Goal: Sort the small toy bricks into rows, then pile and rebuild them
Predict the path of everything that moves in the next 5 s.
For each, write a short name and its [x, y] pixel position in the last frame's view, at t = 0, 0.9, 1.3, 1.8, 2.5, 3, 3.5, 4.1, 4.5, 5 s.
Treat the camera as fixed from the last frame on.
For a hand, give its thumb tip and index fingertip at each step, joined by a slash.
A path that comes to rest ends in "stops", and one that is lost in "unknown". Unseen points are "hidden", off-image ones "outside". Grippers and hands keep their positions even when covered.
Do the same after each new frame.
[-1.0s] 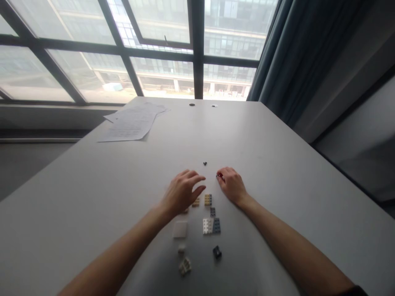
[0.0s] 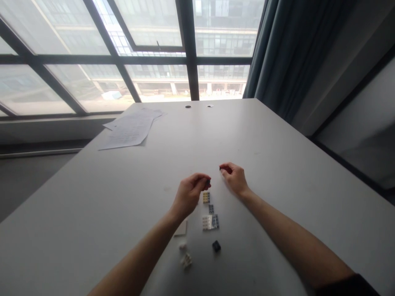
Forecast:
small black brick piece: [208, 182] [222, 219] [229, 239] [227, 236] stops
small black brick piece: [220, 169] [232, 227] [234, 232] [236, 233] [234, 229] [232, 232] [230, 234] stops
small tan studded plate: [195, 200] [195, 200] [195, 200] [195, 200] [195, 200] [195, 200] [195, 200] [195, 200] [195, 200] [206, 190]
tan and grey brick: [206, 197] [206, 197] [206, 197] [206, 197] [206, 197] [206, 197] [206, 197] [206, 197] [208, 196] [224, 187]
left hand: [207, 179]/[210, 181] [230, 243]/[228, 244] [230, 261]/[229, 243] [231, 263]/[228, 242] [235, 275]/[231, 244] [234, 273]/[230, 243] [233, 272]/[230, 243] [188, 211]/[190, 199] [197, 215]/[200, 203] [208, 203]/[209, 194]
right hand: [222, 171]/[219, 169] [237, 227]/[234, 229] [238, 234]/[235, 235] [237, 235]/[239, 237] [238, 229]/[236, 229] [239, 237]/[236, 239] [236, 242]/[230, 242] [231, 218]/[226, 207] [206, 200]/[203, 193] [225, 191]/[221, 187]

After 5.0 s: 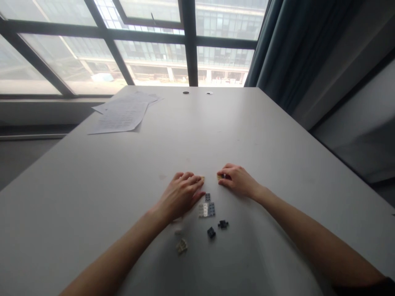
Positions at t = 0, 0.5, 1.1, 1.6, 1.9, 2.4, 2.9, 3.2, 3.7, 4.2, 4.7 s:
large tan studded plate: [179, 191] [179, 191] [179, 191] [179, 191] [180, 189] [218, 169] [240, 168] stops
small tan studded plate: [202, 179] [245, 166] [252, 164] stops
tan and grey brick: [220, 177] [259, 163] stops
small grey square plate: [208, 197] [208, 197] [208, 197] [208, 197] [208, 197] hidden hidden hidden hidden [208, 198] [225, 194]
left hand: [204, 192]/[205, 183] [247, 175]/[243, 171] [254, 173]/[253, 168] [178, 197]/[189, 185] [177, 220]/[186, 196] [223, 192]/[224, 176] [251, 192]/[248, 172] [242, 193]/[242, 175] [223, 184]/[226, 171] [196, 223]/[203, 211] [215, 250]/[214, 218]
right hand: [221, 180]/[218, 177] [258, 166]/[255, 161] [258, 167]/[256, 160] [265, 164]/[266, 157] [268, 164]/[268, 159] [267, 182]/[264, 175] [248, 176]/[242, 170] [248, 177]/[241, 170] [248, 178]/[242, 170] [219, 209]/[208, 203] [234, 203]/[222, 197]

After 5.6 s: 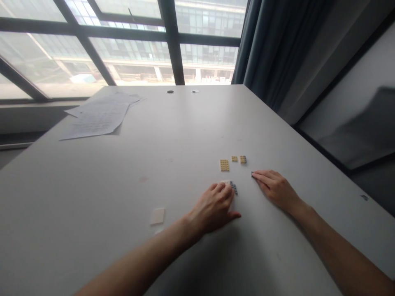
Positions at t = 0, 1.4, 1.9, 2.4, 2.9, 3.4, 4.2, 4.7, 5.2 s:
small black brick piece: [204, 222] [204, 222] [204, 222] [204, 222] [204, 222] [204, 222] [204, 222] [207, 215] [246, 179]
small black brick piece: [209, 221] [209, 221] [209, 221] [209, 221] [209, 221] [227, 204] [251, 182] stops
white and grey studded plate: [230, 187] [240, 172] stops
smooth white square tile: [157, 215] [157, 215] [157, 215] [157, 215] [168, 209] [213, 185] [227, 181] stops
left hand: [241, 218]/[234, 194] [247, 194]/[242, 179] [207, 182]/[208, 168] [142, 221]/[150, 204] [166, 254]/[175, 216] [223, 217]/[221, 193] [193, 205]/[198, 185] [148, 225]/[158, 208] [152, 223]/[161, 209]
right hand: [259, 180]/[251, 176] [251, 181]/[245, 174] [254, 172]/[251, 167] [253, 172]/[251, 165] [227, 218]/[218, 211] [225, 225]/[215, 220] [255, 191]/[249, 181] [218, 231]/[209, 222] [251, 191]/[246, 181]

